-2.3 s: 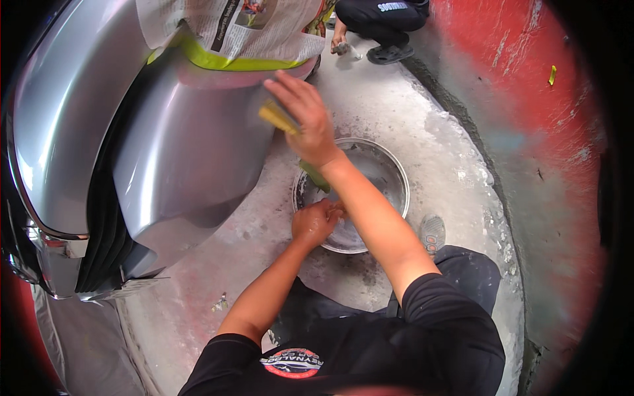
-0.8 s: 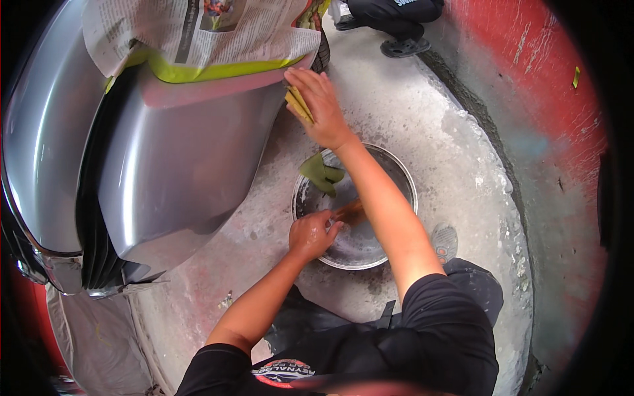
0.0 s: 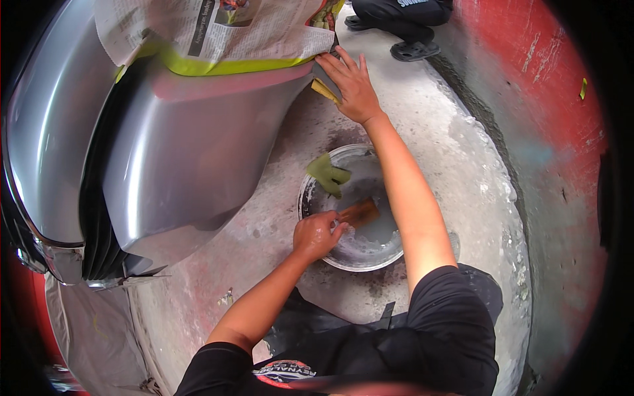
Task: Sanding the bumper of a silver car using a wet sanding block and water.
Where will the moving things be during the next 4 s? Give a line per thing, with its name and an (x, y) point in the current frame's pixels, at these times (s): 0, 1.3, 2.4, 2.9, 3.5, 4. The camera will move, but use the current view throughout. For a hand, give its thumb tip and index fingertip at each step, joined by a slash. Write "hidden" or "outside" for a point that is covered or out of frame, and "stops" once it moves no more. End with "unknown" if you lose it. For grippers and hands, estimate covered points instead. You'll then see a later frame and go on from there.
yellow sanding block with grey sandpaper: (325, 89) (268, 116) (194, 141) (245, 129) (316, 99) (331, 78)
right hand: (332, 88)/(317, 58) (253, 121)/(256, 79) (199, 143)/(183, 91) (233, 134)/(223, 89) (300, 103)/(297, 74) (324, 81)/(318, 58)

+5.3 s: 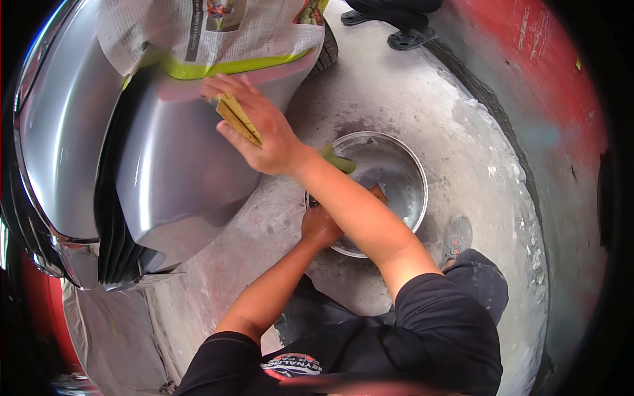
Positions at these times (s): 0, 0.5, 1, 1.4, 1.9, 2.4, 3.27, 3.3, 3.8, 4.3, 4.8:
yellow sanding block with grey sandpaper: (238, 119) (358, 140) hidden hidden hidden hidden hidden hidden hidden hidden hidden
green cloth: (337, 160) (337, 160) (337, 160) (337, 160) (349, 167) (353, 153) (189, 211) (194, 206) (224, 158) (297, 116) (298, 89)
left hand: (347, 218)/(341, 214) (355, 213)/(347, 212) (350, 215)/(346, 207) (360, 214)/(351, 213) (362, 211)/(355, 210) (363, 211)/(356, 210) (364, 206)/(361, 191) (364, 206)/(360, 187) (361, 206)/(359, 198) (353, 218)/(343, 219) (344, 223)/(333, 222)
right hand: (219, 127)/(205, 93) (370, 151)/(364, 139) (370, 200)/(372, 190) (368, 190)/(372, 183) (333, 148)/(343, 147) (359, 122)/(337, 122) (161, 175)/(151, 120) (159, 165)/(153, 108) (203, 109)/(213, 68) (291, 78)/(303, 60) (294, 72)/(304, 56)

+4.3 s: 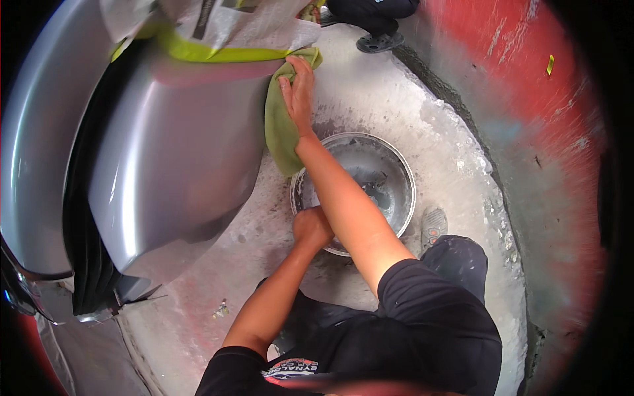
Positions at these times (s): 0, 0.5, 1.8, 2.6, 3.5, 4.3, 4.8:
green cloth: (280, 119) (287, 90) (259, 131) (231, 223) (273, 124) (250, 244) (299, 233)
left hand: (335, 220)/(325, 222) (327, 227)/(315, 226) (321, 230)/(309, 228) (329, 213)/(312, 225) (328, 219)/(317, 223) (333, 208)/(322, 215) (334, 206)/(322, 215)
right hand: (275, 79)/(289, 60) (277, 72)/(288, 56) (274, 91)/(255, 87) (236, 177)/(242, 166) (285, 83)/(258, 74) (239, 193)/(221, 180) (300, 223)/(294, 191)

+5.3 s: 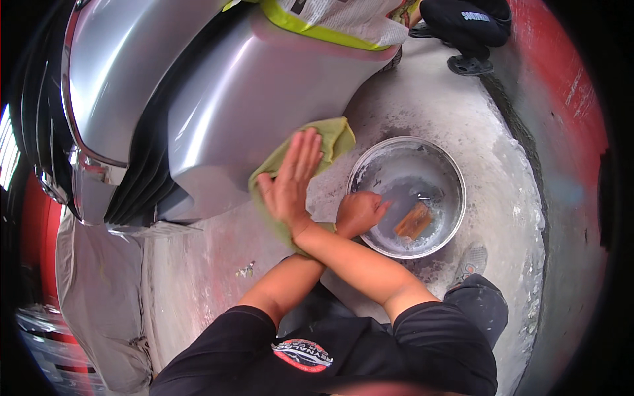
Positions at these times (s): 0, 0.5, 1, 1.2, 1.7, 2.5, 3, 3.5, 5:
green cloth: (297, 163) (227, 126) (261, 106) (251, 92) (260, 86) (356, 84) (359, 86) (369, 90) (312, 204)
left hand: (388, 207)/(371, 213) (385, 211)/(371, 213) (384, 214)/(368, 216) (380, 214)/(365, 219) (389, 213)/(366, 219) (370, 225)/(362, 201) (372, 215)/(361, 212) (373, 216)/(360, 219) (390, 205)/(376, 207)
right hand: (256, 174)/(302, 134) (206, 181)/(205, 117) (223, 147)/(235, 96) (203, 112)/(221, 59) (215, 77)/(244, 27) (350, 68)/(369, 54) (365, 64)/(380, 50) (381, 53)/(399, 38) (345, 155)/(318, 154)

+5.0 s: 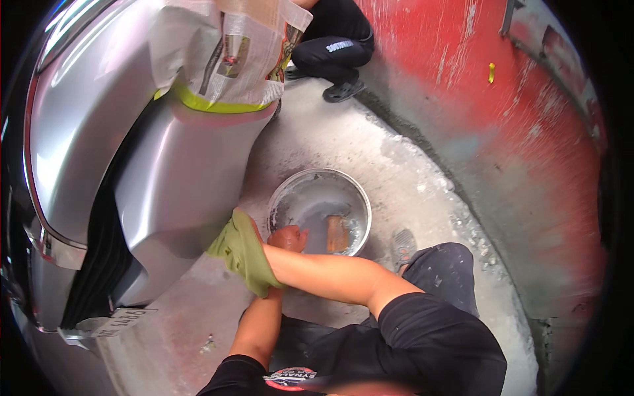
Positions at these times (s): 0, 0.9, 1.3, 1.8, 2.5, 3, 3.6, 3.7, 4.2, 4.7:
green cloth: (243, 252) (312, 186) (328, 211) (332, 212) (329, 213) (335, 214) (350, 207) (352, 206) (368, 206) (348, 218)
round water bucket: (319, 218) (319, 218) (319, 218) (319, 218) (319, 218) (319, 218) (330, 198) (332, 197) (345, 198) (334, 203)
left hand: (307, 232)/(296, 239) (307, 230)/(301, 235) (302, 236)/(293, 243) (297, 245)/(292, 241) (286, 363)/(277, 356) (276, 260)/(258, 249) (294, 204)/(273, 206) (289, 210)/(274, 207) (311, 230)/(295, 221) (309, 236)/(288, 229)
right hand: (255, 203)/(233, 210) (306, 144)/(300, 151) (342, 212)/(335, 203) (336, 211)/(331, 201) (329, 213)/(325, 200) (338, 210)/(339, 199) (352, 216)/(356, 205) (353, 212)/(357, 203) (364, 194)/(371, 187) (329, 215)/(320, 210)

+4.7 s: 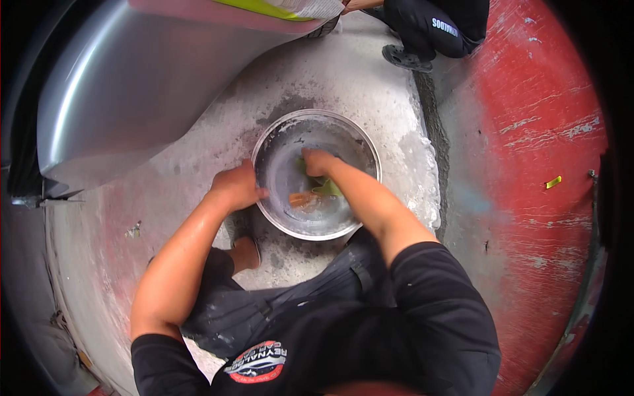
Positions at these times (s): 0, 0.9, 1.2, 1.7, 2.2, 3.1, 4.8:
green cloth: (325, 183) (303, 179) (312, 175) (322, 158) (301, 138) (320, 192) (328, 186)
left hand: (267, 189)/(252, 166) (288, 199)/(281, 166) (307, 182)/(285, 133) (310, 178)/(312, 162) (309, 113)/(292, 104) (302, 183)/(327, 158) (319, 185)/(324, 176)
right hand: (309, 168)/(303, 156) (292, 175)/(295, 164) (294, 168)/(289, 150) (338, 135)/(341, 128) (315, 136)/(284, 153) (298, 194)/(306, 191) (322, 202)/(331, 198)

